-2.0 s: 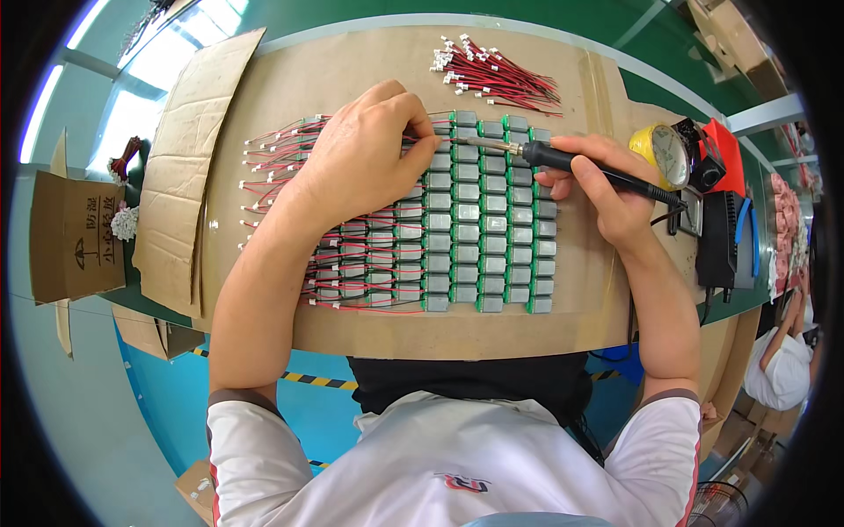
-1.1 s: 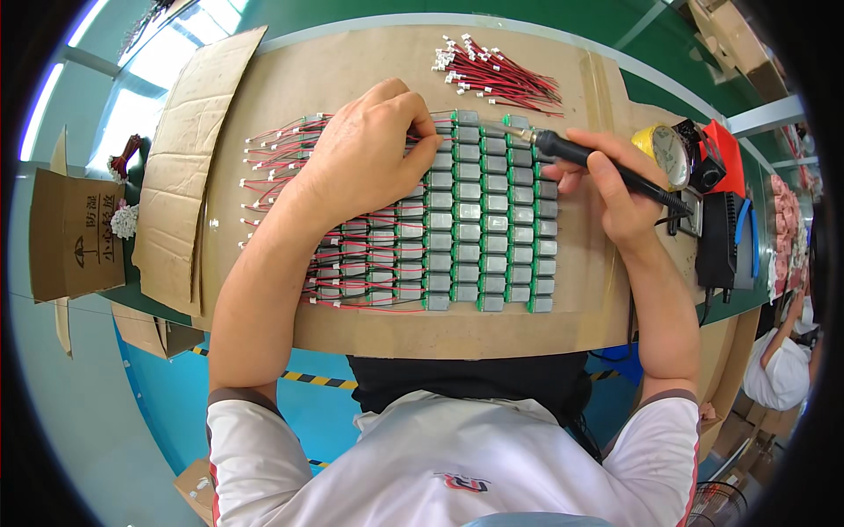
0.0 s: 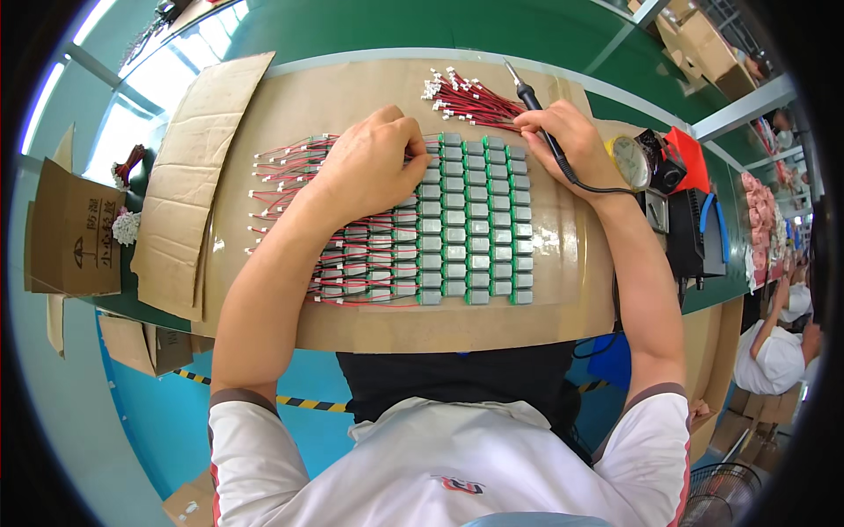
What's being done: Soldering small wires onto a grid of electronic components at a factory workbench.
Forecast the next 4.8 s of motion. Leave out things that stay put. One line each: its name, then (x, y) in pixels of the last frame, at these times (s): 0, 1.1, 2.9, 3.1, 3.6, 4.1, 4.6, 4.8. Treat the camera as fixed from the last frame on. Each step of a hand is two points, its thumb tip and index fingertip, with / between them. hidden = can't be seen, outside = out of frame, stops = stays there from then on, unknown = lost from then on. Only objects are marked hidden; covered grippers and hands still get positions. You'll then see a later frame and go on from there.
black soldering iron: (538, 113) (520, 153) (536, 180) stops
red and black wire with white connector: hidden (460, 177) (430, 162) stops
left hand: (421, 157)/(409, 152) (421, 163)/(423, 140) (420, 167)/(407, 163) stops
right hand: (531, 132)/(525, 120) (500, 185)/(496, 158) (546, 184)/(528, 165) stops

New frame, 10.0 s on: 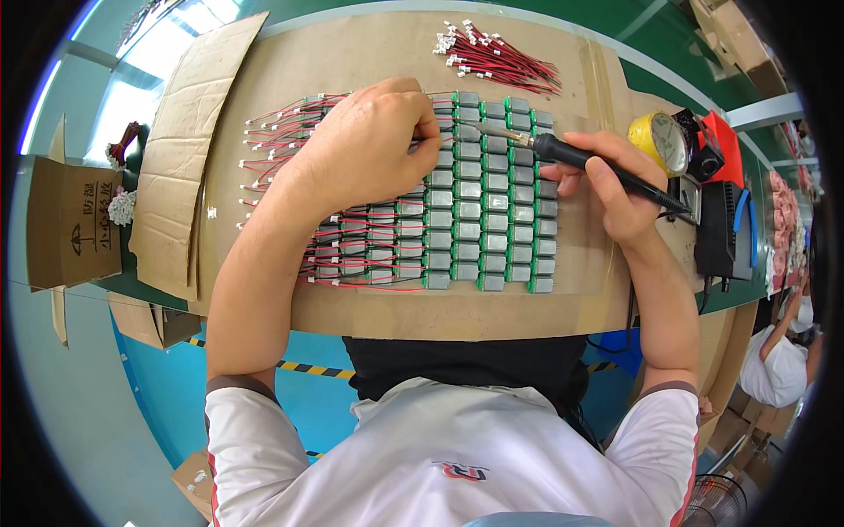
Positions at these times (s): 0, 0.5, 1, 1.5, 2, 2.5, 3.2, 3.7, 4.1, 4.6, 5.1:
black soldering iron: (572, 155) (612, 74) (544, 57) (573, 58) (546, 114) (521, 144) (525, 143) (579, 154) (568, 166) stops
red and black wire with white connector: hidden hidden hidden hidden (470, 133) (452, 159) (456, 157) (445, 145) stops
left hand: (423, 139)/(417, 135) (428, 131)/(420, 128) (428, 141)/(419, 141) (433, 139)/(421, 139) (429, 140)/(423, 127) (456, 171)/(458, 155) (460, 172)/(457, 154) (435, 153)/(422, 151) (434, 145)/(416, 141) stops
right hand: (587, 163)/(565, 137) (602, 87)/(588, 59) (528, 65)/(521, 52) (547, 69)/(545, 49) (523, 144)/(516, 114) (496, 171)/(487, 138) (498, 176)/(492, 146) (585, 168)/(571, 122) (579, 170)/(563, 149) (572, 172)/(557, 151) (571, 173)/(557, 151)

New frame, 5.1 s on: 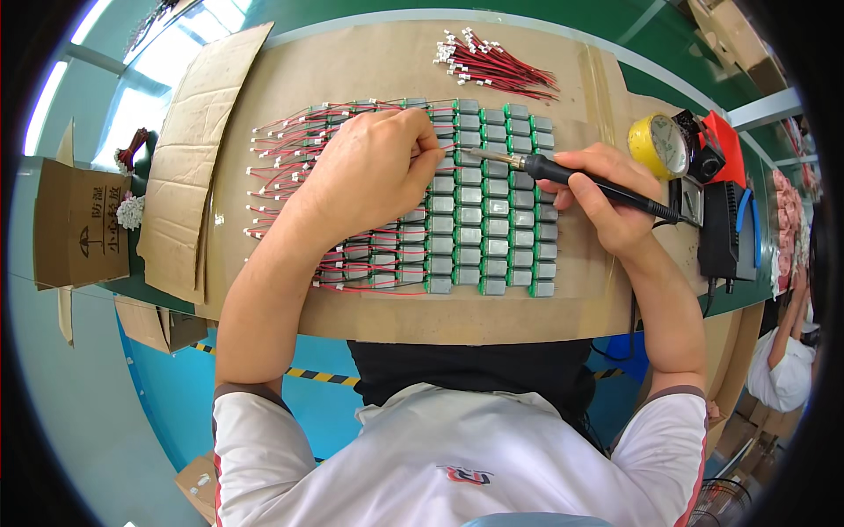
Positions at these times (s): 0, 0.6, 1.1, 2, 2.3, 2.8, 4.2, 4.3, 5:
right hand: (571, 178)/(556, 157) (577, 178)/(561, 157) (577, 178)/(562, 156) (580, 176)/(564, 157) (581, 177)/(564, 156) (582, 175)/(566, 155) (575, 184)/(560, 165) (577, 183)/(562, 164) (587, 172)/(570, 149)

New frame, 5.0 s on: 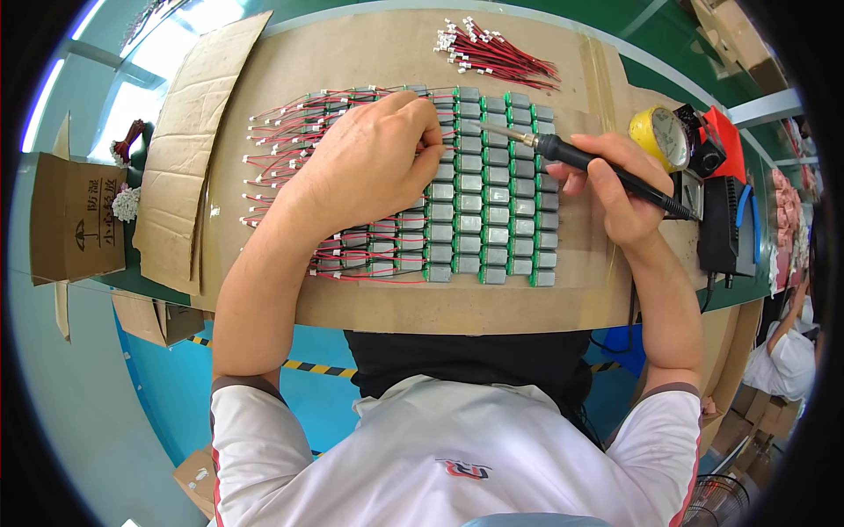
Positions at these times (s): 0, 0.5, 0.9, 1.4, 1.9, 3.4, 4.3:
black soldering iron: (576, 158) (601, 67) (569, 67) (601, 69) (573, 122) (572, 179) (568, 185)
red and black wire with white connector: hidden hidden hidden (537, 76) (489, 144) (442, 157) (445, 150)
left hand: (430, 149)/(420, 140) (429, 146)/(422, 140) (436, 144)/(426, 137) (436, 147)/(427, 143) (408, 144)/(410, 121) (427, 159)/(417, 151) (432, 152)/(416, 147)
right hand: (589, 162)/(571, 138) (582, 72)/(575, 54) (552, 84)/(543, 60) (579, 90)/(578, 62) (543, 154)/(541, 118) (582, 184)/(562, 153) (575, 191)/(559, 165)

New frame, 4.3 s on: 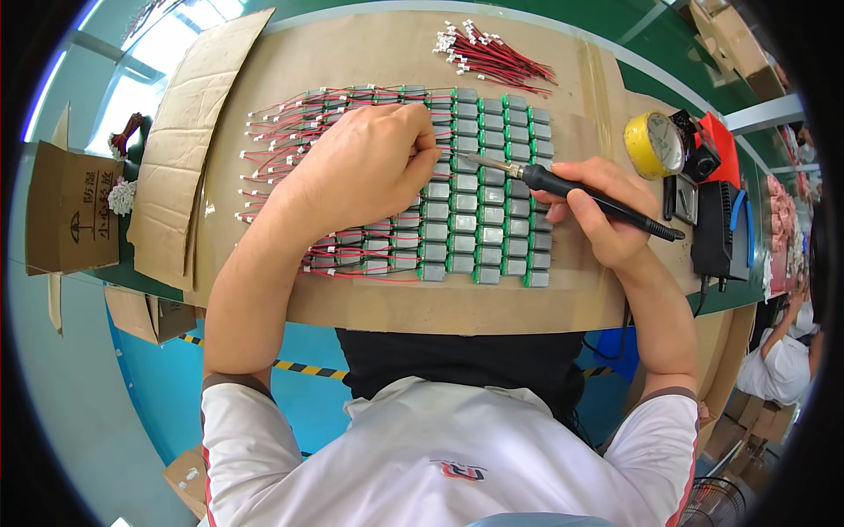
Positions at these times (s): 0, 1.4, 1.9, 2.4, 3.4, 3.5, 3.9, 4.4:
left hand: (429, 152)/(413, 147) (429, 152)/(414, 145) (429, 153)/(415, 145) (428, 155)/(415, 145) (424, 169)/(416, 156) stops

